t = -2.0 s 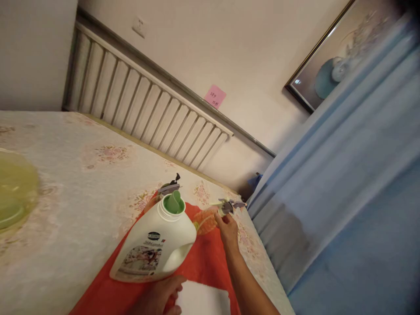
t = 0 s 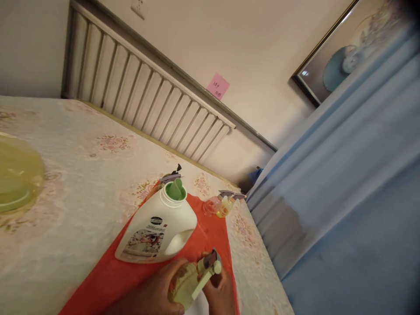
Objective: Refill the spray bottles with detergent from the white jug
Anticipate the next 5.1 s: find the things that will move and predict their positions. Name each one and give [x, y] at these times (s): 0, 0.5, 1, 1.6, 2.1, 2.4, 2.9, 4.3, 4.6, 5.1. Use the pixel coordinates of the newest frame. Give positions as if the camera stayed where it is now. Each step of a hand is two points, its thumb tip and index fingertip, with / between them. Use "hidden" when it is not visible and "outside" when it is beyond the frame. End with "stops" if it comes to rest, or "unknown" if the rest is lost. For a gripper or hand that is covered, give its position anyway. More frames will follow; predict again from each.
ribbed amber spray bottle: [183, 284] [182, 287] [173, 296] [178, 305] [177, 303] [177, 300] [176, 301] [174, 305] [173, 305] [176, 302]
gray and pale green spray head with tube: [209, 263] [213, 267] [208, 286] [197, 279] [200, 281] [206, 284] [200, 277] [187, 269] stops
left hand: [177, 307]/[193, 273] [174, 307]/[192, 268] outside/[181, 263] [190, 292]/[189, 270] [183, 303]/[186, 269] [184, 302]/[186, 269] [183, 299]/[184, 268] [182, 299]/[189, 264] [185, 295]/[185, 264] [182, 300]/[189, 267]
right hand: [199, 270]/[201, 258] [200, 271]/[204, 265] [197, 294]/[199, 284] [195, 288]/[192, 278] [204, 287]/[198, 267] outside/[209, 271] [208, 281]/[198, 270] [184, 286]/[195, 247] [185, 285]/[193, 250] [182, 294]/[187, 268]

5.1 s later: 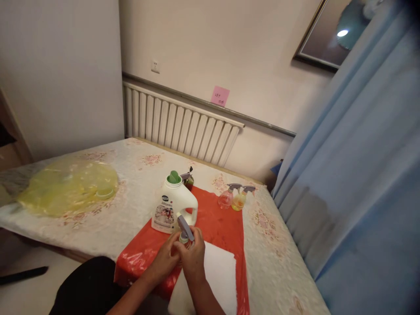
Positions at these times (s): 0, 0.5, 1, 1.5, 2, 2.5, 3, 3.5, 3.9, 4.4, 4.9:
gray and pale green spray head with tube: [185, 228] [191, 219] [209, 210] [237, 207] [246, 215] [223, 221] [208, 231] stops
left hand: [184, 249]/[190, 232] [185, 250]/[187, 232] [184, 252]/[187, 233] [184, 251]/[187, 233] [185, 250]/[185, 232] [185, 250]/[185, 233] [185, 249]/[183, 232] [185, 248]/[182, 231] [184, 249]/[180, 233] [183, 250]/[181, 233] [183, 251]/[184, 232]
right hand: [181, 242]/[184, 228] [188, 231]/[193, 213] [201, 222]/[207, 209] [231, 215]/[236, 209] [242, 218]/[244, 215] [227, 230]/[223, 220] [218, 236]/[211, 236] [217, 243]/[211, 241] [211, 255]/[204, 254] stops

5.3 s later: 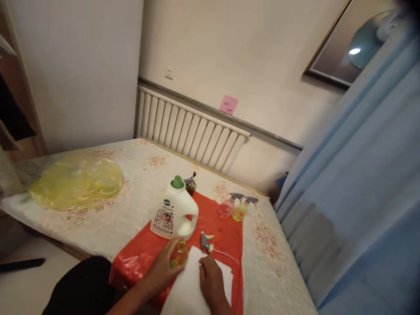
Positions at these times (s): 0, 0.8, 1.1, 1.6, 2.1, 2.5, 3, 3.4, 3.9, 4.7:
white detergent jug with green spout: [174, 212] [174, 212] [175, 213] [178, 202] [202, 201] [222, 234] [233, 253] [233, 258] [233, 260] [233, 265]
left hand: [176, 266]/[183, 239] [176, 267]/[182, 240] [176, 269]/[183, 241] [176, 271]/[182, 242] [176, 270]/[183, 241] [173, 270]/[184, 239] [158, 243]/[161, 233] [150, 245]/[151, 241] [146, 266]/[142, 267] [139, 310]/[138, 300]
right hand: [204, 267]/[198, 266] [191, 219]/[193, 209] [187, 211]/[188, 209] [191, 197]/[190, 199] [215, 202]/[218, 203] [236, 234]/[240, 234] [250, 253]/[254, 253] [250, 259]/[255, 258] [250, 264]/[254, 262] [249, 269]/[252, 263]

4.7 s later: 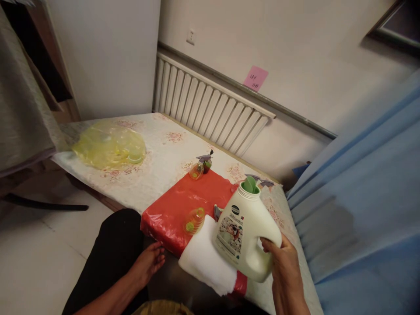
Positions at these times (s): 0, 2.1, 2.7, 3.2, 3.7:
ribbed amber spray bottle: [194, 221] [194, 221] [194, 220] [200, 198] [198, 192]
white detergent jug with green spout: [247, 232] [244, 236] [239, 236] [239, 225] [231, 214]
right hand: [262, 237]/[265, 234] [260, 240]/[261, 236] [256, 239]/[256, 235] [250, 227]/[253, 230] [245, 218]/[248, 228]

